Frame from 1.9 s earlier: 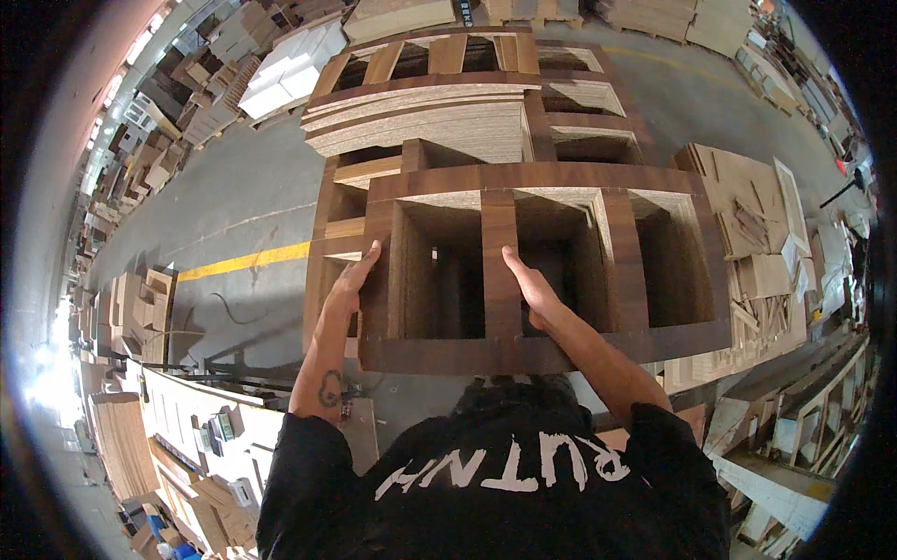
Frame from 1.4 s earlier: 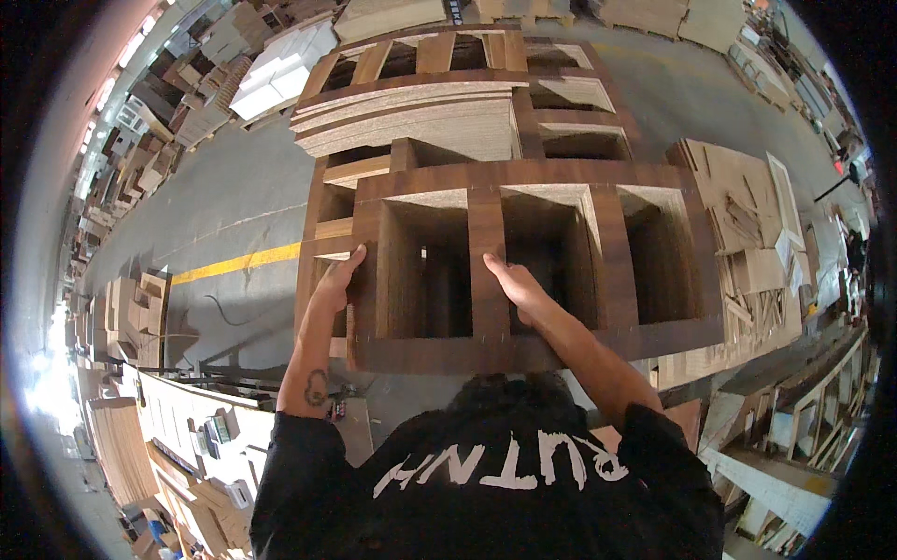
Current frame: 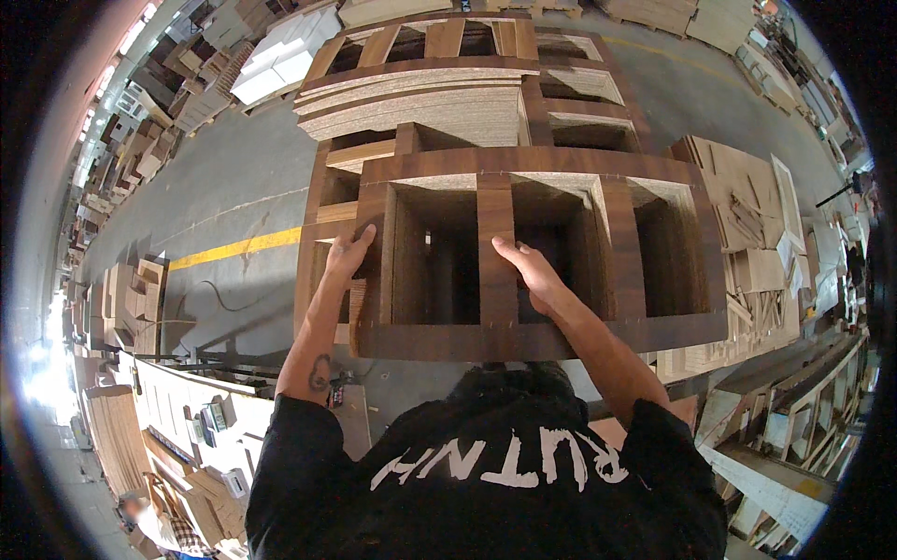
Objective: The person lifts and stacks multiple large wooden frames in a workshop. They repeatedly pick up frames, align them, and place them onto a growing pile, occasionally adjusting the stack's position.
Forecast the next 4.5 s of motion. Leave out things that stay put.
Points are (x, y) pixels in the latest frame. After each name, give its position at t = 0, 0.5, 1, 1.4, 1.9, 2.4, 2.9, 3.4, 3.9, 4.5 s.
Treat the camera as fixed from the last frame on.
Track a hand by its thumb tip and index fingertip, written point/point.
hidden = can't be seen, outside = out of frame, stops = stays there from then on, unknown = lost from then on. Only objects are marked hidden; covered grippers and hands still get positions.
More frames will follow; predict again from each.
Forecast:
stack of dark brown wooden frames: (549, 248) (553, 248) (548, 245) (547, 250) (550, 247) (554, 248) (558, 244) (565, 245) (546, 243) (568, 251)
left hand: (373, 230)/(365, 222) (379, 227)/(362, 217) (381, 229)/(370, 225) (368, 221)/(367, 230) (368, 224)/(365, 218) (369, 233)/(362, 233) (373, 225)/(372, 229) (375, 222)/(371, 231) (350, 234)/(358, 235) (502, 240)/(487, 228)
right hand: (497, 240)/(489, 243) (491, 260)/(491, 258) (481, 265)/(507, 246) (482, 268)/(507, 252) (483, 267)/(511, 249) (486, 266)/(514, 249) (396, 270)/(411, 251) (395, 261)/(392, 261) (370, 273)/(376, 258) (720, 384)/(702, 360)

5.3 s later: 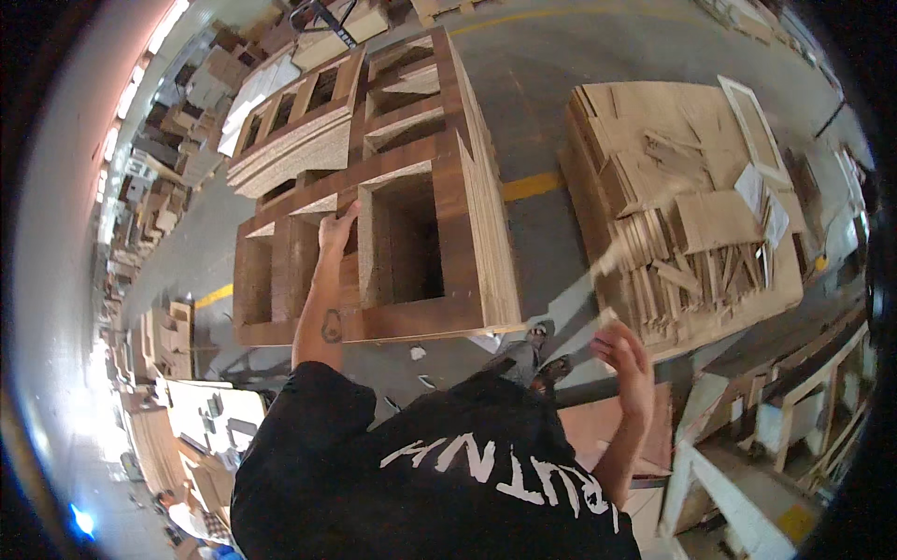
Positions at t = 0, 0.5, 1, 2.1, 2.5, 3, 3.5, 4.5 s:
left hand: (360, 203)/(341, 218) (327, 231)/(304, 237) (423, 360)/(442, 347) (421, 360)/(447, 358) (431, 348)/(452, 352) (425, 348)/(451, 345) (382, 225)/(374, 235) (316, 237)/(305, 259)
right hand: (623, 339)/(614, 324) (478, 127)/(480, 137) (428, 137)/(445, 162) (426, 164)/(456, 182) (431, 170)/(436, 173) (436, 173)/(438, 174) (478, 117)/(478, 118) (516, 40)/(516, 41)

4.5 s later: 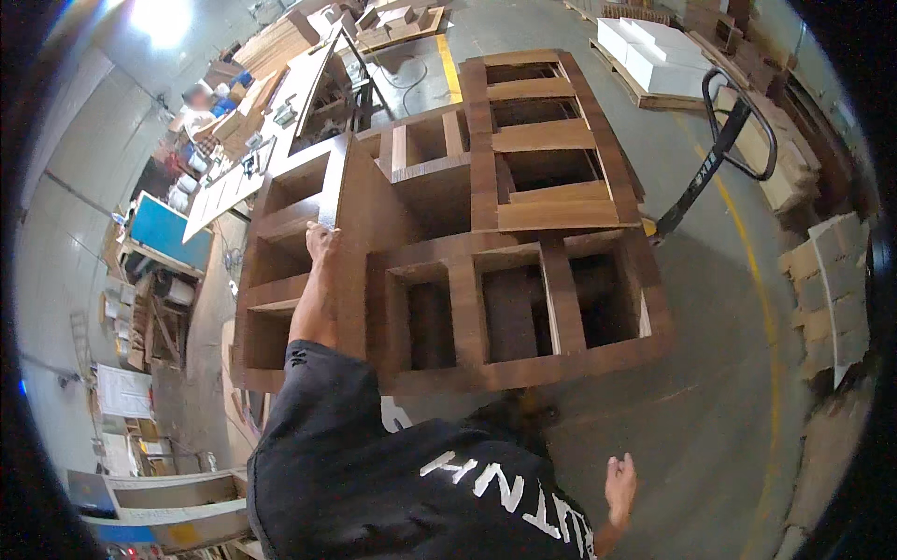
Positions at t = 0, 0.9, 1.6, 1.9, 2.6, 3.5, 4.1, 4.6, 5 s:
bundle of wooden frames with lighter crossbars: (535, 115) (535, 115) (535, 115) (535, 115) (535, 115) (536, 113) (540, 114) (539, 111) (562, 126)
left hand: (336, 230)/(314, 226) (486, 247)/(480, 256) (520, 197)/(517, 202) (524, 202)/(525, 200) (589, 210)/(581, 213) (612, 190)/(599, 207) (615, 188)/(603, 207) (623, 193)/(611, 210) (623, 201)/(618, 226)
right hand: (613, 460)/(628, 453) (656, 396)/(665, 382) (761, 373)/(764, 369) (748, 293)/(747, 283) (639, 192)/(631, 202) (618, 174)/(611, 195) (618, 172)/(614, 189) (619, 160)/(611, 177) (639, 173)/(632, 192)

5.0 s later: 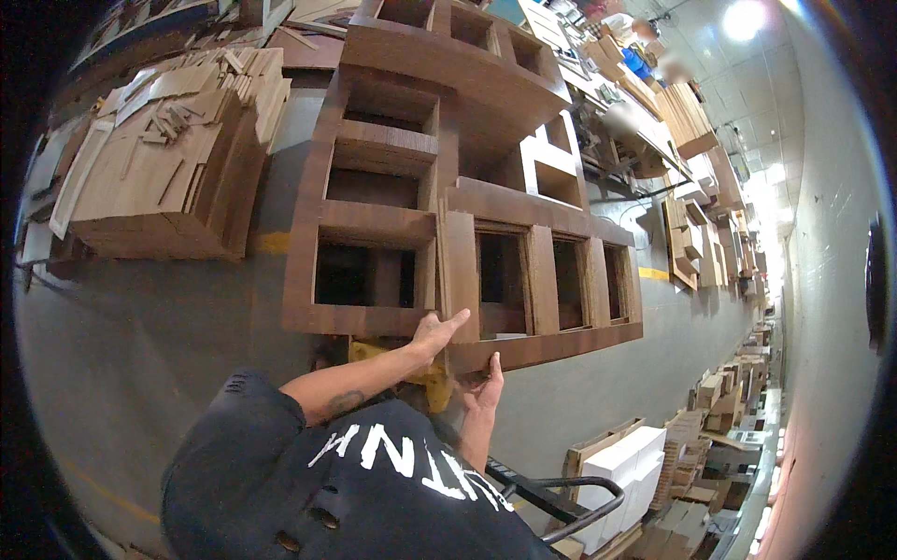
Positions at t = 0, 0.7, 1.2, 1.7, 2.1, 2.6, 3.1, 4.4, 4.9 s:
bundle of wooden frames with lighter crossbars: (558, 284) (559, 285) (559, 285) (514, 277) (445, 286) (393, 291) (390, 293) (351, 322) (363, 281)
left hand: (467, 311)/(442, 318) (472, 306)/(456, 313) (475, 311)/(456, 312) (378, 259)/(375, 275) (274, 256)/(274, 268) (212, 275)/(225, 288) (225, 247)/(222, 265) (194, 153)/(209, 161) (277, 52)/(291, 64)
right hand: (499, 353)/(479, 344) (504, 363)/(488, 356) (503, 359)/(484, 351) (417, 368)/(400, 387) (591, 325)/(587, 333) (552, 274)/(540, 288) (551, 255)/(540, 277) (563, 389)/(548, 378) (535, 497)/(535, 476)

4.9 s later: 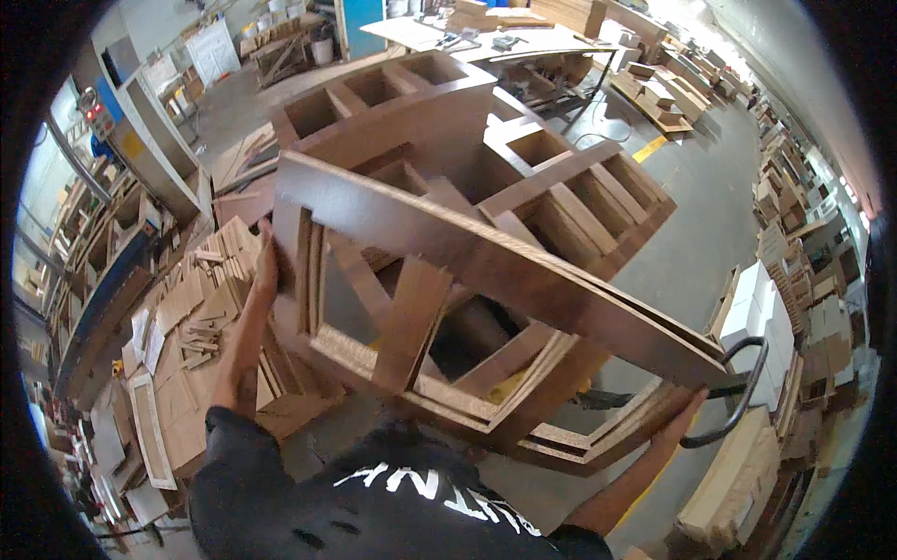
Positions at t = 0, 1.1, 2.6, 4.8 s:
bundle of wooden frames with lighter crossbars: (476, 343) (445, 283) (425, 256) (408, 337)
left hand: (259, 229)/(274, 229) (272, 175)/(285, 171) (267, 164)/(284, 156) unknown
right hand: (706, 395)/(696, 381) (641, 450)/(655, 420) (656, 451)/(666, 428) (634, 475)/(642, 457)

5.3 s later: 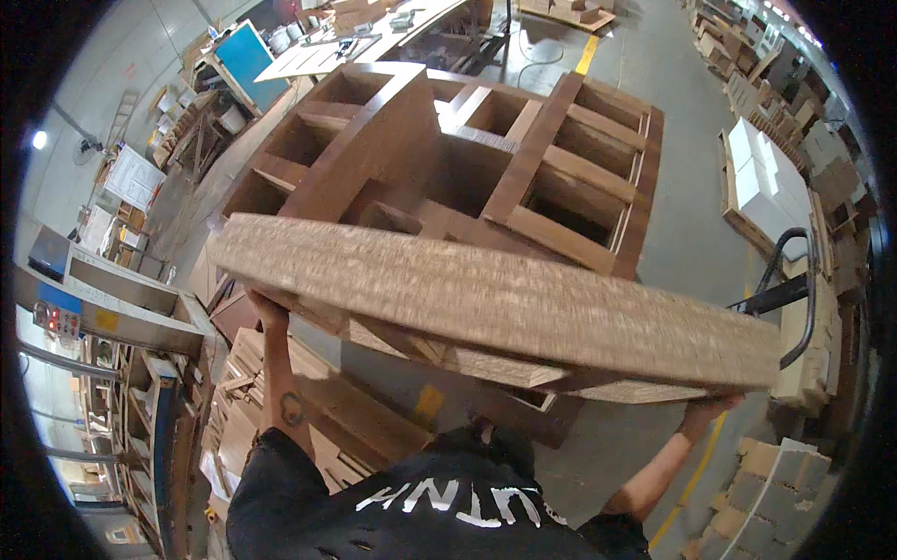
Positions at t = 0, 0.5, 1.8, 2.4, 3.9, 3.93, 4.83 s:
bundle of wooden frames with lighter crossbars: (484, 319) (495, 332) (469, 313) (460, 303) stops
left hand: (243, 284)/(255, 264) (324, 188)/(335, 212) (348, 200)/(344, 206) (377, 223)/(369, 215) (309, 301)/(329, 314) (310, 301)/(329, 314) (310, 297)/(317, 307)
right hand: (741, 399)/(739, 371) (713, 370)/(699, 368) (655, 337)/(646, 350) (654, 335)/(648, 347) (639, 336)/(627, 341) (638, 335)/(625, 340) (631, 342)/(613, 348)

